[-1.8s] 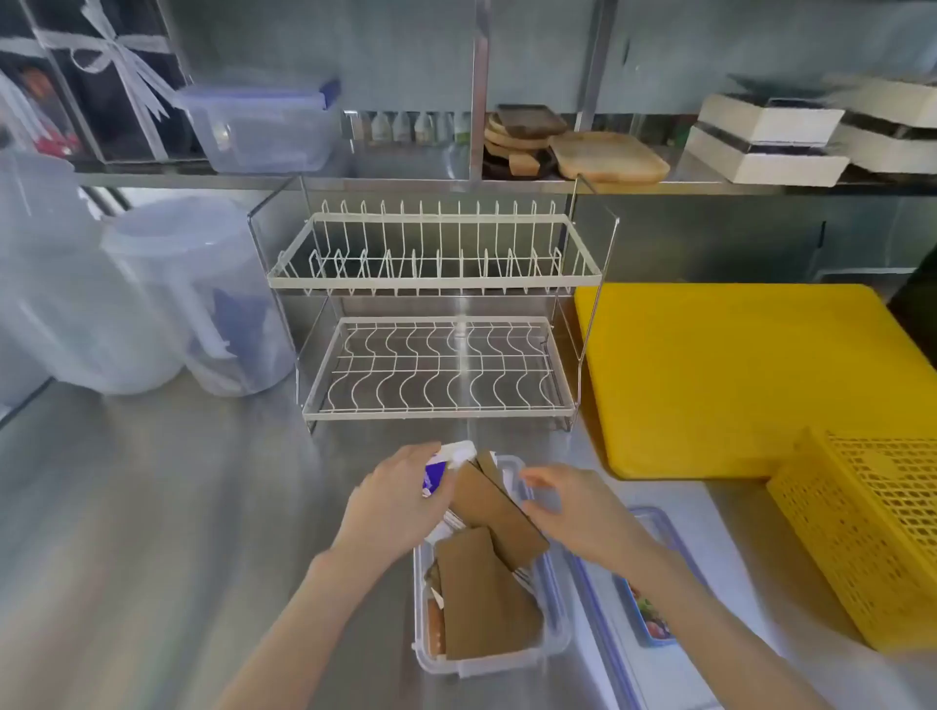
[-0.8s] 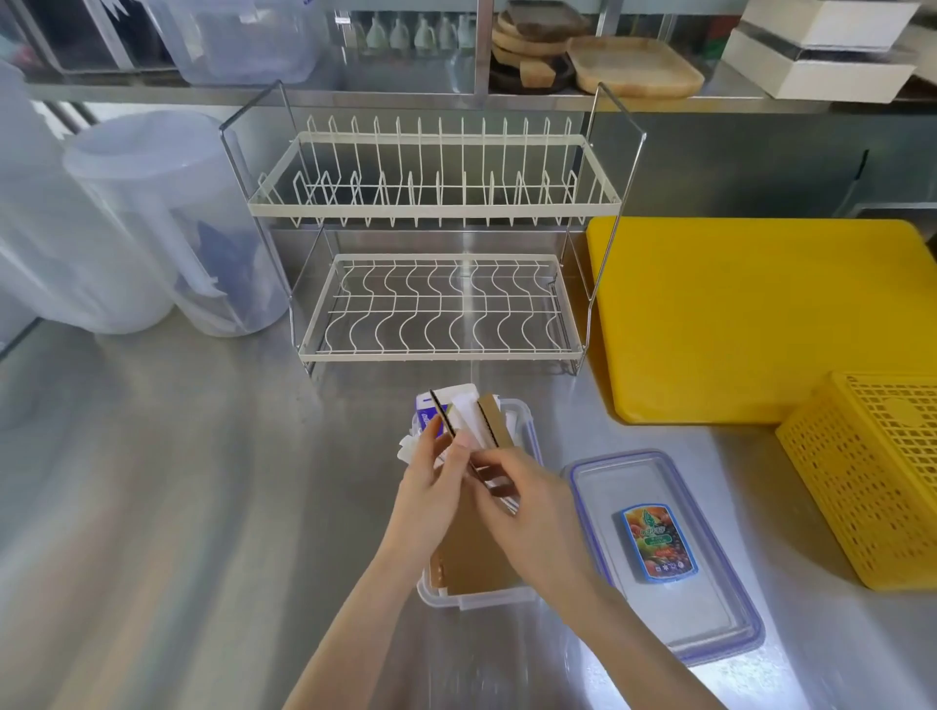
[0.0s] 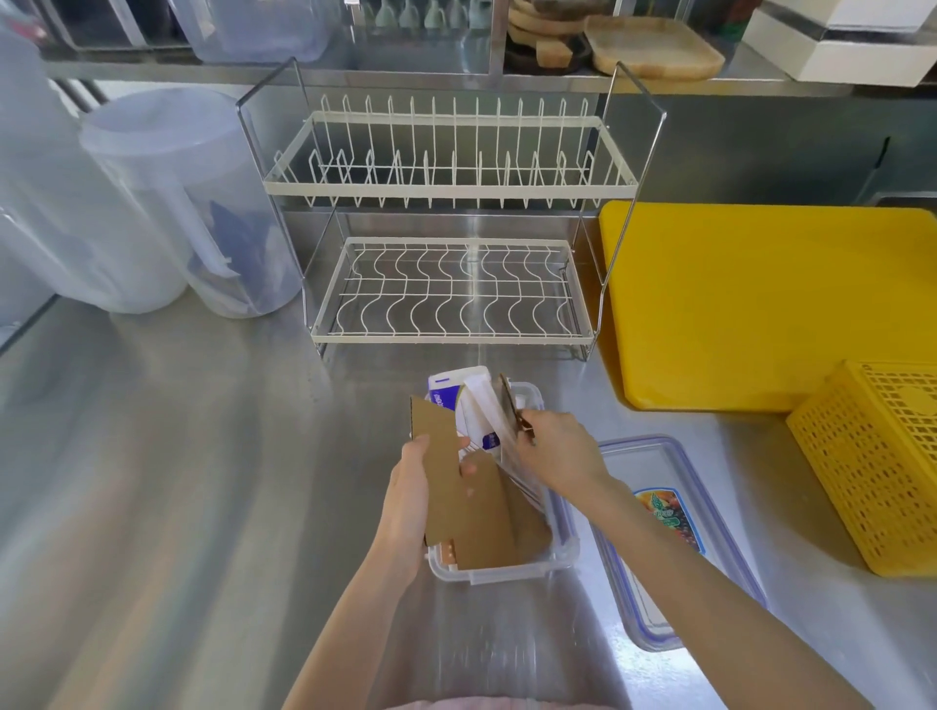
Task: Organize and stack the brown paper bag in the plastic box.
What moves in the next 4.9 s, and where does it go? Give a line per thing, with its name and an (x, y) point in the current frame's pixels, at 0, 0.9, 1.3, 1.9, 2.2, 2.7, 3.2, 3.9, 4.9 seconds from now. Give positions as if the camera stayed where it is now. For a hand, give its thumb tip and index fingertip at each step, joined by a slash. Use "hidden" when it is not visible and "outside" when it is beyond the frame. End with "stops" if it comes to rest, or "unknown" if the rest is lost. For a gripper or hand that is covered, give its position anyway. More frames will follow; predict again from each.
stack of brown paper sleeves: (451, 483) (444, 476) (423, 489) (414, 506) (412, 507) (410, 509) (410, 509) (473, 481) (461, 476)
left hand: (422, 437)/(464, 442) (427, 412)/(489, 433) (403, 430)/(452, 451) (402, 452)/(433, 462) (397, 452)/(429, 460) (394, 455)/(420, 457) (400, 455)/(428, 467) (433, 436)/(450, 436) (437, 448)/(471, 446)
right hand: (522, 426)/(523, 429) (438, 476)/(442, 439) (503, 466)/(494, 460) (474, 518)/(505, 472) (474, 519)/(505, 474) (489, 508)/(499, 481) (516, 466)/(528, 438) (494, 465)/(504, 431) (504, 451)/(498, 435)

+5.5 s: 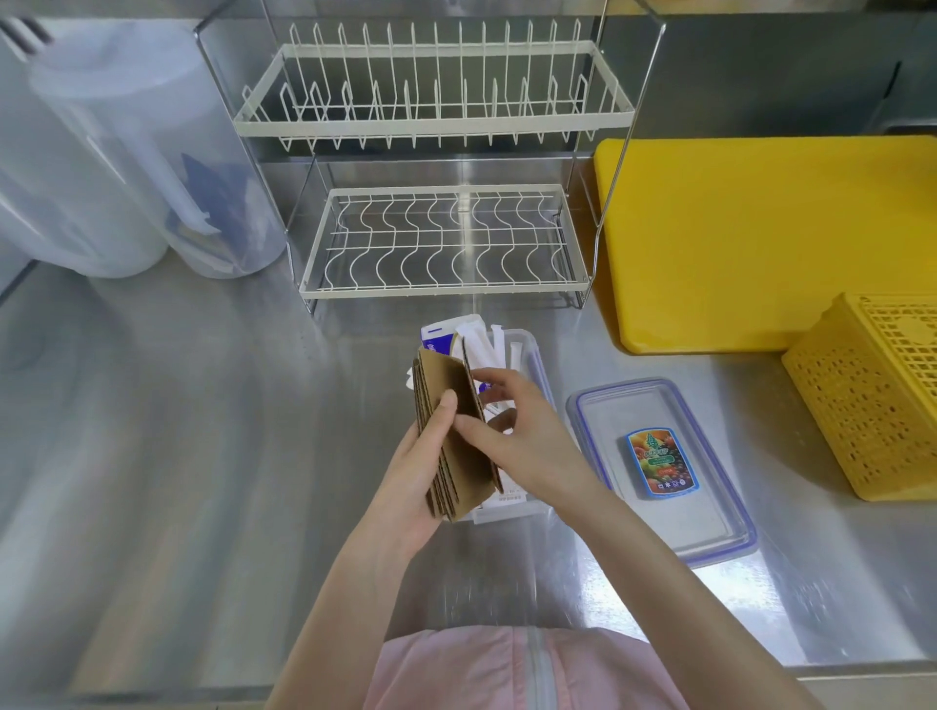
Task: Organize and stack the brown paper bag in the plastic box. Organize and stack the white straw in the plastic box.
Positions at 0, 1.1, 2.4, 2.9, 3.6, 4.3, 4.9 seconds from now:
stack of brown paper sleeves: (457, 436) (476, 493) (463, 407) (422, 405) (441, 422) (469, 417) (534, 382)
left hand: (453, 393)/(480, 390) (507, 434)/(512, 425) (471, 355)/(443, 328) (419, 344)/(414, 323) (443, 362)/(436, 351) (463, 373)/(455, 370) (444, 355)/(428, 335)
right hand: (449, 411)/(461, 365) (453, 381)/(415, 383) (481, 410)/(454, 406) (481, 376)/(471, 364) (439, 459)/(439, 432) (448, 450)/(454, 417) (537, 381)/(543, 379)

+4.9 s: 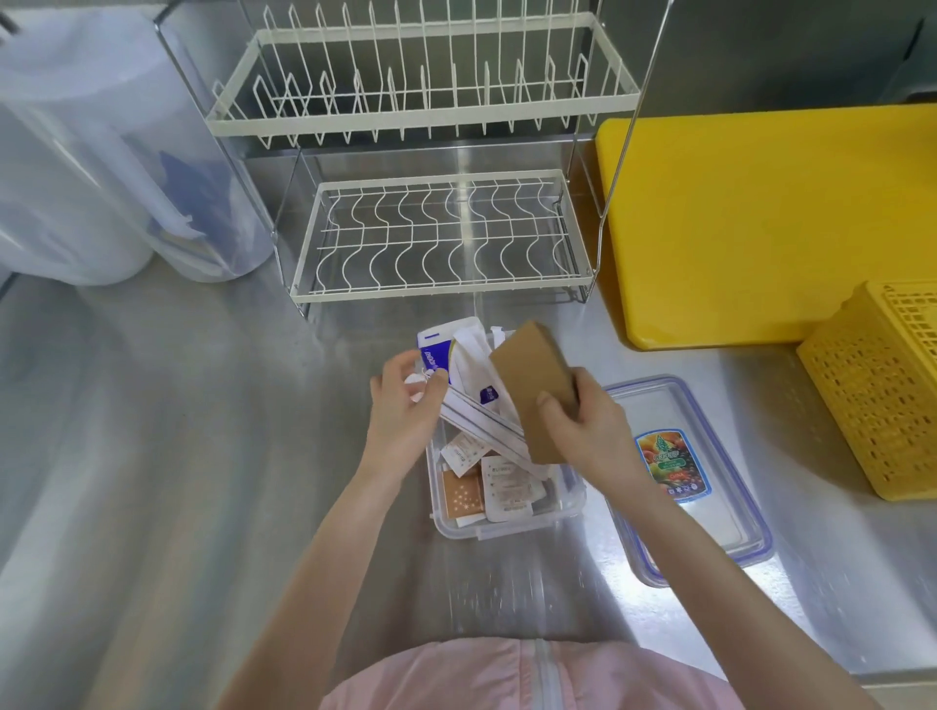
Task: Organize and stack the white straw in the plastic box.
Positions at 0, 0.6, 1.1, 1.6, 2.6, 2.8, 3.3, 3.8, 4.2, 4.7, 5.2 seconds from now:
stack of brown paper sleeves: (537, 391) (549, 383) (550, 385) (552, 388) (559, 394) (570, 392) (582, 374) (574, 383) (568, 381) (553, 384) (498, 392)
bundle of white wrapped straws: (483, 420) (482, 409) (484, 430) (490, 433) (493, 443) (508, 430) (534, 417) (528, 416) (536, 416) (501, 367) (501, 367)
white and blue tissue pack: (457, 360) (460, 372) (467, 396) (470, 396) (472, 420) (472, 420) (472, 420) (472, 420) (472, 420) (469, 402) (449, 400)
left hand: (442, 365)/(424, 342) (449, 343)/(453, 327) (440, 366)/(461, 345) (454, 370)/(467, 337) (454, 417)/(455, 378) (473, 386)/(476, 358) (523, 365)/(526, 353) (486, 364)/(466, 335) (511, 380)/(495, 321) (492, 432)/(472, 360) (454, 381)/(442, 341)
right hand: (541, 390)/(546, 387) (555, 379)/(560, 377) (556, 379)/(561, 379) (555, 382)/(564, 381) (562, 387)/(568, 387) (575, 387)/(578, 386) (585, 367)/(587, 365) (578, 374)/(579, 366) (573, 374)/(574, 369) (555, 376)/(562, 371) (501, 384)/(508, 375)

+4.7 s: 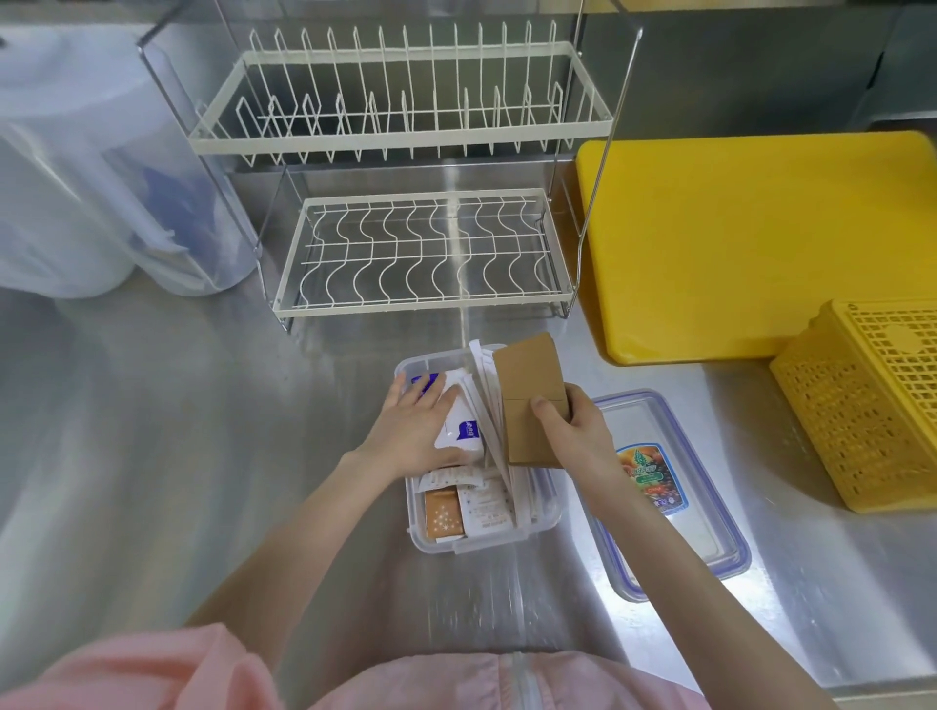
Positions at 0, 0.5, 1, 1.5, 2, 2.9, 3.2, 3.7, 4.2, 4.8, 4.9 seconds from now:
stack of brown paper sleeves: (531, 400) (459, 409) (406, 400) (406, 403) (409, 412) (430, 469) stops
bundle of white wrapped straws: (496, 436) (496, 436) (496, 436) (496, 436) (496, 436) (492, 441) (489, 441) (487, 458) (491, 457) (503, 429) (498, 436)
white and blue tissue pack: (449, 417) (425, 416) (435, 423) (448, 432) (464, 442) stops
clear plastic box: (476, 448) (476, 448) (476, 448) (476, 448) (465, 439) (445, 463) (444, 463) (444, 463) (446, 465) (447, 479) (447, 479)
left hand: (473, 447)/(454, 376) (434, 397)/(423, 357) (453, 461)/(423, 378) (447, 457)/(422, 377) (435, 458)/(418, 371) (501, 469)/(471, 437) (498, 469)/(482, 448) (503, 471)/(502, 465) (515, 472)/(523, 456) (529, 449)/(529, 429) (532, 447)/(529, 424)
right hand: (533, 392)/(541, 387) (481, 400)/(488, 391) (432, 398)/(441, 388) (445, 409)/(450, 406) (508, 412)/(511, 376) (498, 455)/(520, 437) (498, 454)/(519, 436) (499, 446)/(515, 439) (502, 441)/(516, 438) (519, 316)/(492, 301) (498, 327)/(464, 340)

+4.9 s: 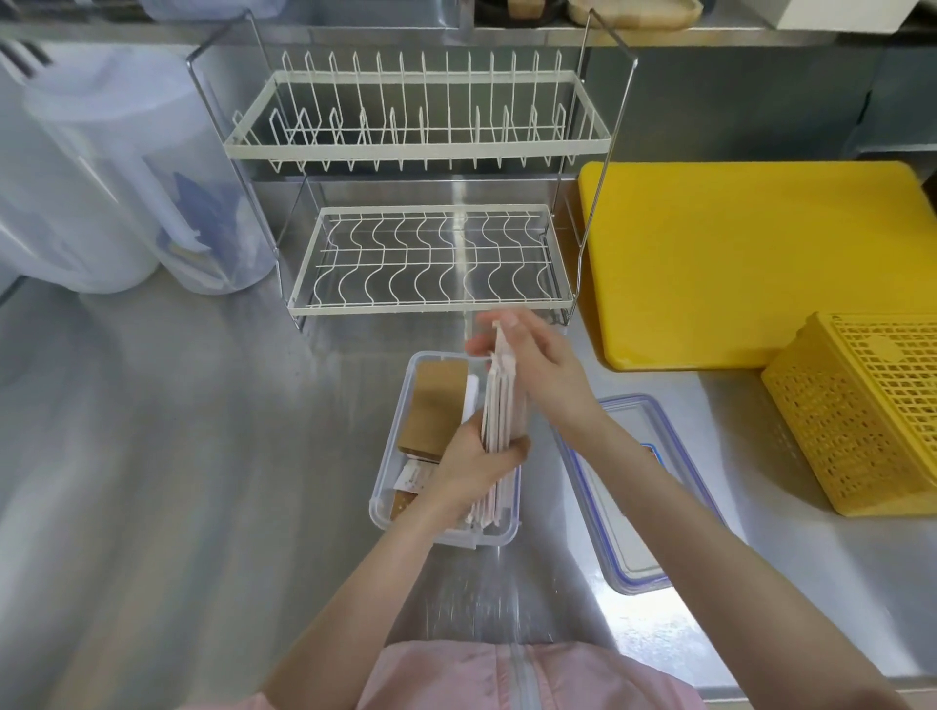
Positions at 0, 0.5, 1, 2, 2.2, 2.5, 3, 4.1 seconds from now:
bundle of white wrapped straws: (499, 422) (491, 451) (490, 491) (478, 374) (475, 382) (478, 394) (491, 401) (495, 453)
left hand: (531, 436)/(528, 412) (521, 456)/(525, 442) (503, 452)/(513, 429) (498, 304)/(492, 284) (483, 289)/(471, 282) (488, 317)/(468, 308) (507, 353)/(481, 336) (508, 426)/(494, 414)
right hand: (501, 318)/(470, 328) (474, 403)/(445, 394) (456, 464)/(439, 441) (458, 437)/(461, 428) (447, 438)/(459, 433) (447, 430)/(455, 445) (470, 416)/(478, 412) (514, 435)/(519, 429)

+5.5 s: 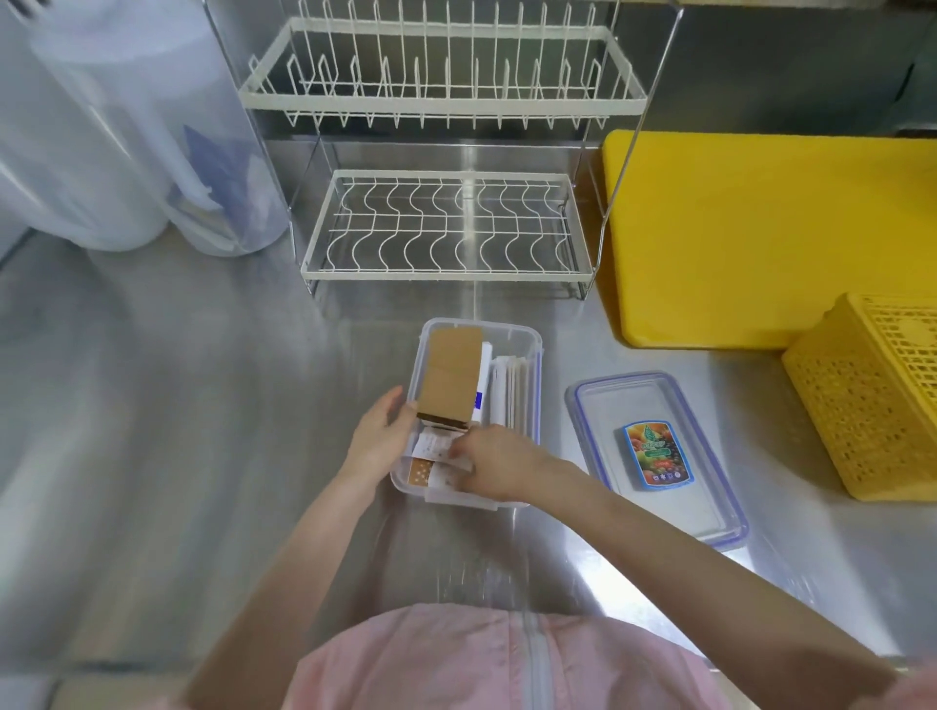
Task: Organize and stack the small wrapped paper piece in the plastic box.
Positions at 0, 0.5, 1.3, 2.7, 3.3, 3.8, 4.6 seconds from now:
small wrapped paper packets: (439, 461) (439, 462) (444, 467) (449, 468) (462, 409) (463, 404) (445, 400)
left hand: (416, 400)/(408, 390) (403, 401)/(419, 394) (404, 401)/(418, 391) (408, 405)/(422, 398) (434, 368)/(462, 372) (476, 400)/(488, 388) (456, 404)/(459, 383)
right hand: (460, 471)/(454, 459) (469, 482)/(466, 467) (457, 475)/(457, 446) (456, 471)/(455, 457) (474, 417)/(463, 408) (468, 411)/(473, 389) (514, 365)/(501, 341)

